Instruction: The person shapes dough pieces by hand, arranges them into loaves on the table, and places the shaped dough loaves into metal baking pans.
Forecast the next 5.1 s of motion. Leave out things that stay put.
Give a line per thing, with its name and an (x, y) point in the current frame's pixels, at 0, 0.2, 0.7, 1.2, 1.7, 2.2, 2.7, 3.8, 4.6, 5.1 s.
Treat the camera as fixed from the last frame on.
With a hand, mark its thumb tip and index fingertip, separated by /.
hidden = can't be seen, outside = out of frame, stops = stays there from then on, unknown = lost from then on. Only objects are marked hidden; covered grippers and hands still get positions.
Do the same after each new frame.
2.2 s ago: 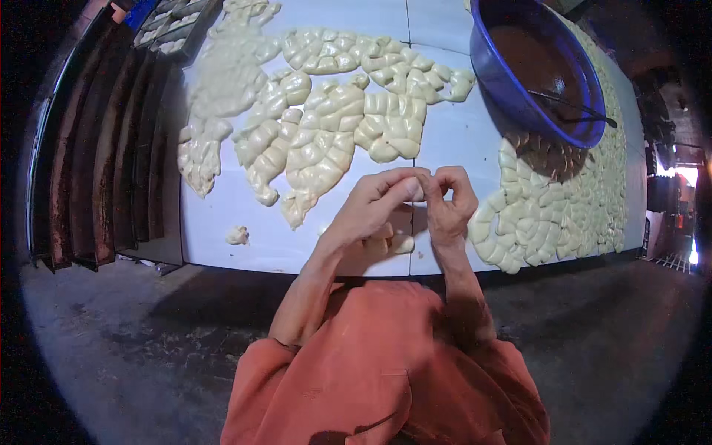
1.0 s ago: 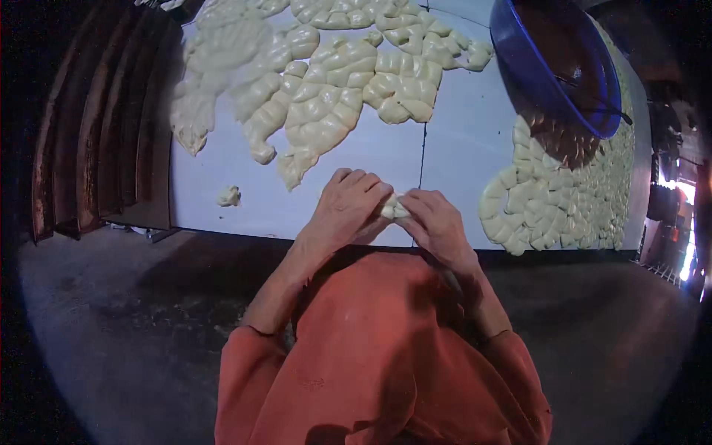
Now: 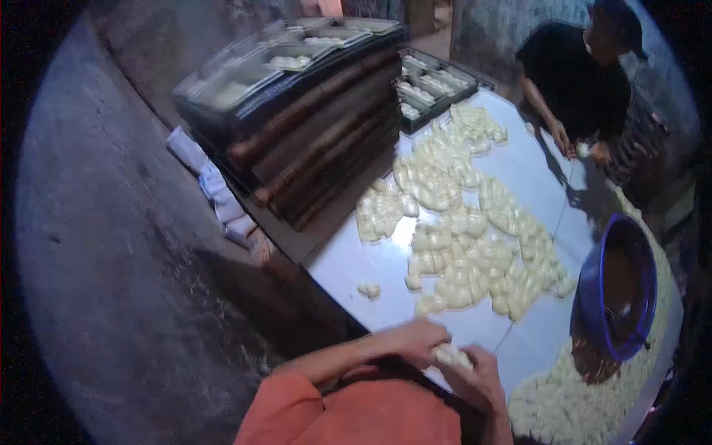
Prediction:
loaf of joined dough balls: (451, 356) (428, 337) (252, 217) (376, 307) (410, 336) stops
small dough piece: hidden hidden hidden hidden hidden hidden (406, 204) (460, 269) (614, 311) (599, 308)
left hand: (438, 359)/(441, 347) (407, 342)/(411, 324) (237, 225)/(244, 204) (359, 304)/(371, 290) (387, 345)/(412, 307) (365, 251)/(361, 239) (400, 209)/(408, 197) (459, 274)/(461, 264) (543, 355)/(550, 332) (535, 344)/(536, 334)
right hand: (449, 363)/(457, 352) (429, 346)/(435, 327) (268, 221)/(275, 195) (379, 317)/(393, 305) (417, 347)/(438, 326) (389, 261)/(397, 252) (412, 210)/(421, 210) (467, 274)/(474, 268) (620, 305)/(618, 304) (596, 306)/(594, 308)

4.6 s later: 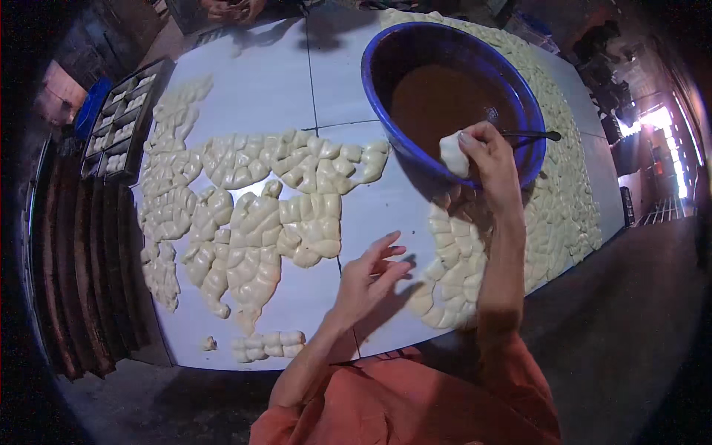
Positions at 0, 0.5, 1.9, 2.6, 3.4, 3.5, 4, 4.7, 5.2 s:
small dough piece: (454, 154) (440, 152) (301, 283) (301, 303) (309, 312) stops
small dough piece: hidden hidden hidden hidden (213, 284) (221, 291) (212, 297) (228, 310) (234, 306)
left hand: (402, 265)/(392, 231) (378, 265)/(376, 246) (290, 272)/(297, 263) (295, 297)/(303, 289) (213, 307)/(205, 287) (215, 301)/(208, 285) (212, 317)/(209, 309) (231, 294)/(230, 283) (225, 310)/(217, 279)
right hand: (461, 136)/(459, 135) (436, 150)/(438, 151) (311, 292)/(302, 270) (303, 303)/(308, 292) (223, 305)/(216, 291) (230, 295)/(225, 287) (229, 319)/(217, 301) (233, 312)/(219, 302) (242, 307)/(238, 285)

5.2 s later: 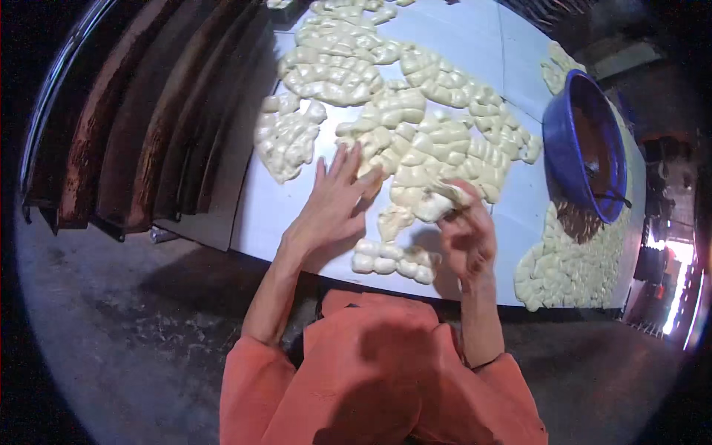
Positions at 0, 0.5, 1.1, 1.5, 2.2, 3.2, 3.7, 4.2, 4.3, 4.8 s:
small dough piece: (438, 202) (408, 224) (421, 238) (402, 264) (425, 239) (596, 180) (583, 172) (536, 203) (521, 202) (486, 209)
left hand: (362, 205)/(381, 168) (395, 226)/(396, 210) (414, 252)/(409, 208) (360, 257)/(370, 242) (417, 256)/(404, 219) (516, 236)/(514, 205) (508, 232)/(504, 216) (520, 190)/(521, 191) (505, 191)/(503, 188) (491, 187)/(484, 181)
right hand: (469, 206)/(449, 184) (420, 224)/(423, 185) (420, 234)/(416, 225) (401, 274)/(393, 269) (427, 233)/(425, 217) (604, 172)/(599, 168) (584, 165)/(579, 165) (549, 204)/(547, 188) (521, 213)/(531, 190) (489, 212)/(487, 197)

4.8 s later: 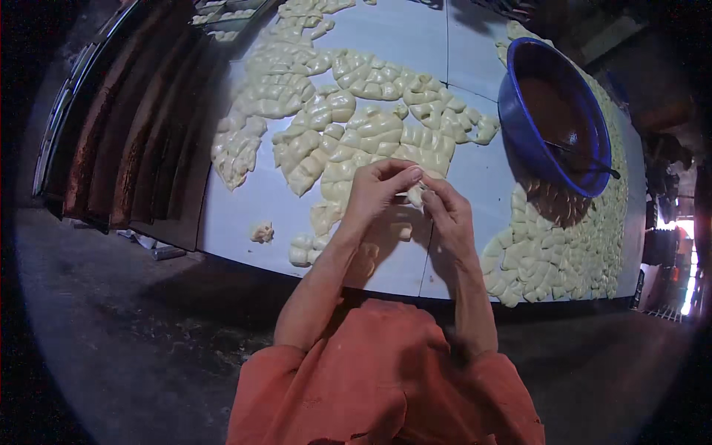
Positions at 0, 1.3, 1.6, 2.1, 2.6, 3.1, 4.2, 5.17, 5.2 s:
small dough piece: (403, 231) (400, 231) (389, 240) (395, 236) (395, 236) (395, 236) (395, 236) hidden hidden
small dough piece: (416, 194) (398, 220) (388, 228) (397, 226) (397, 226) (397, 226) (397, 226) hidden hidden
small dough piece: (324, 218) (324, 218) (324, 218) (322, 213) (340, 198) (340, 196) (415, 196) (535, 143) (537, 140)
left hand: (417, 169)/(416, 165) (341, 193)/(338, 180) (302, 206)/(294, 192) (323, 213)/(318, 206) (343, 212)/(338, 187) (345, 214)/(339, 186) (396, 200)/(382, 167) (455, 205)/(453, 193) (456, 207)/(454, 194)
right hand: (422, 196)/(419, 181) (400, 235)/(403, 208) (391, 245)/(395, 216) (327, 218)/(330, 196) (343, 185)/(338, 181) (342, 189)/(340, 183) (408, 203)/(414, 189) (532, 145)/(530, 145) (536, 141)/(533, 142)

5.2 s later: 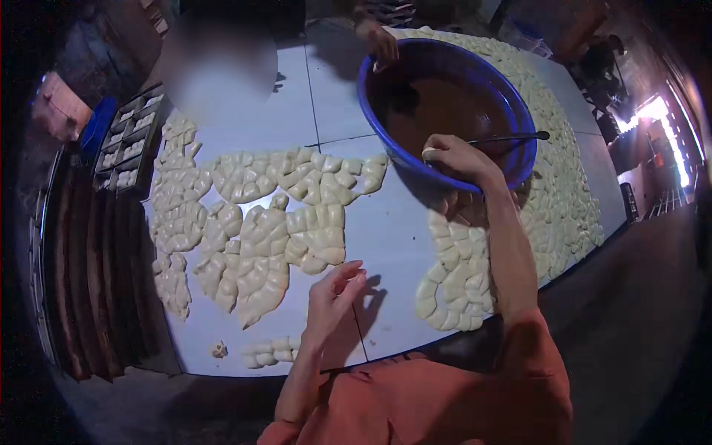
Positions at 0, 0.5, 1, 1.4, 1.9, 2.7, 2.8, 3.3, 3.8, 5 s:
small dough piece: (429, 154) (355, 239) (298, 265) (295, 270) (305, 296) (324, 324) (316, 327) hidden hidden hidden
left hand: (360, 273)/(358, 258) (336, 234)/(355, 231) (307, 260)/(308, 251) (302, 266)/(305, 254) (313, 288)/(317, 272) (326, 323)/(323, 303) (322, 328)/(314, 305) (257, 317)/(244, 311) (239, 321)/(234, 313) (246, 292)/(230, 273)
right hand: (429, 156)/(429, 157) (372, 218)/(367, 206) (317, 265)/(310, 253) (312, 282)/(305, 261) (317, 283)/(323, 270) (349, 323)/(334, 309) (346, 324)/(334, 306) (277, 318)/(276, 306) (267, 310)/(270, 302) (244, 277)/(240, 267)

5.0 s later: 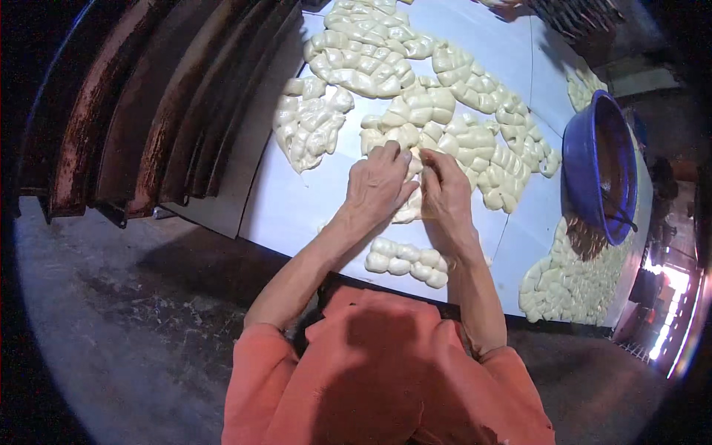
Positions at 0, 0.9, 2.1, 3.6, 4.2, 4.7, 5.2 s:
small dough piece: (413, 166) (389, 192) (457, 231) (441, 208) (463, 230) (485, 235) (533, 245)
left hand: (413, 183)/(408, 153) (377, 222)/(382, 207) (403, 190)/(405, 162) (433, 224)/(434, 177) (361, 208)/(359, 168) (475, 243)/(475, 211) (545, 250)/(545, 204)
right hand: (429, 168)/(425, 154) (399, 200)/(395, 182) (464, 237)/(455, 210) (441, 216)/(446, 190) (471, 235)/(460, 210) (487, 231)/(488, 216) (534, 245)/(538, 231)

